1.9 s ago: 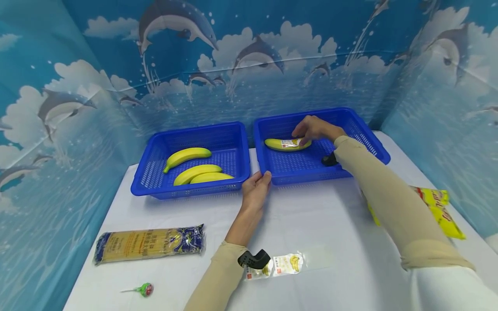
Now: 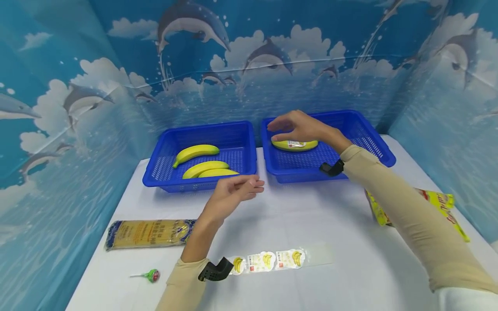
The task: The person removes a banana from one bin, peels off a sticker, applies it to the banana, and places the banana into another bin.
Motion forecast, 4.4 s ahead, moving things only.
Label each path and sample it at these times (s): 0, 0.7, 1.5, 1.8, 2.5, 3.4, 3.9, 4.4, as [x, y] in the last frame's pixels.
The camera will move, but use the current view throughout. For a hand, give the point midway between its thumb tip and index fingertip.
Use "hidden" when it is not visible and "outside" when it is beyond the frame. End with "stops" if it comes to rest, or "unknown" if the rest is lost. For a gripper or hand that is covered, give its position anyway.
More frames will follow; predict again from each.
left hand: [266, 179] [179, 156] [141, 173] [146, 177] [151, 182] stops
right hand: [278, 135] [266, 142] [250, 146] [246, 145] [227, 142] [222, 142] [219, 145] [217, 146]

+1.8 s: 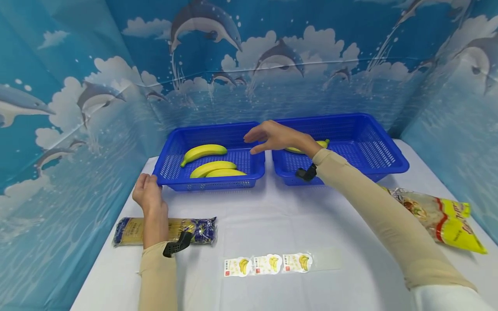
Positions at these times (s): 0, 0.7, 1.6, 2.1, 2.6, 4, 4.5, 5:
right hand: [255, 146] [236, 143] [231, 143] [228, 146] [225, 146] [227, 153] [224, 149] [224, 142]

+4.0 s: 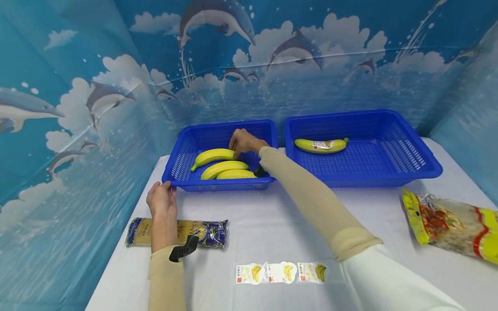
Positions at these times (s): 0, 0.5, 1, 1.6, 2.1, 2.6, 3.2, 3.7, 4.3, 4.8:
yellow banana with green tips: [214, 155] [214, 152] [214, 147] [221, 137] [228, 135] [241, 142] [258, 162] [273, 176] [285, 198] [295, 206]
right hand: [238, 152] [236, 148] [236, 142] [248, 131] [260, 129] [275, 136] [294, 156] [312, 171] [324, 194] [332, 207]

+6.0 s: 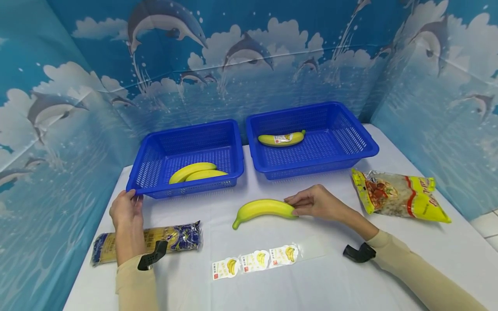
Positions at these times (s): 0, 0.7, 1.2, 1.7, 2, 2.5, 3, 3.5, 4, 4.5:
left hand: [135, 190] [125, 188] [137, 160] [208, 172] [235, 184] [269, 215] [274, 239] [278, 248] [279, 255] [276, 258]

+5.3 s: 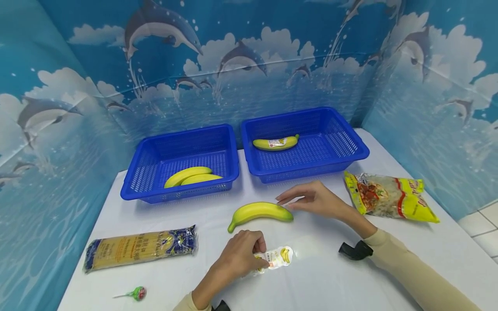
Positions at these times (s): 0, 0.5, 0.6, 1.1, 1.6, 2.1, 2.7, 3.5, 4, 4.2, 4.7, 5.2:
right hand: [292, 204] [282, 235] [280, 239] [279, 248] [277, 253] [279, 254] [279, 255] [279, 254] [282, 254] [283, 254] [285, 253] [286, 250]

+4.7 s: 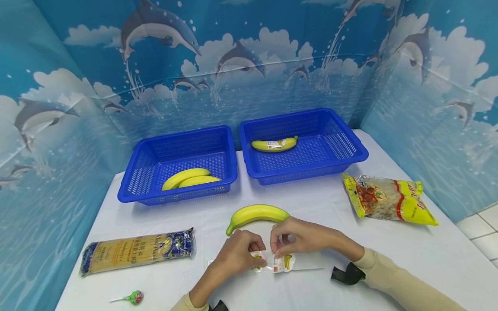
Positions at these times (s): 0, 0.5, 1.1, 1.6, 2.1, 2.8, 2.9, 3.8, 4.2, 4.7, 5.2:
white banana sticker: [284, 263] [284, 261] [288, 260] [287, 251] [284, 244] [273, 233] [270, 231] [257, 210] stops
left hand: [273, 259] [273, 259] [273, 261] [277, 254] [275, 240] [268, 236] [266, 233] [255, 213] stops
right hand: [283, 256] [284, 254] [285, 252] [285, 244] [281, 236] [276, 226] [277, 224] [273, 206] stops

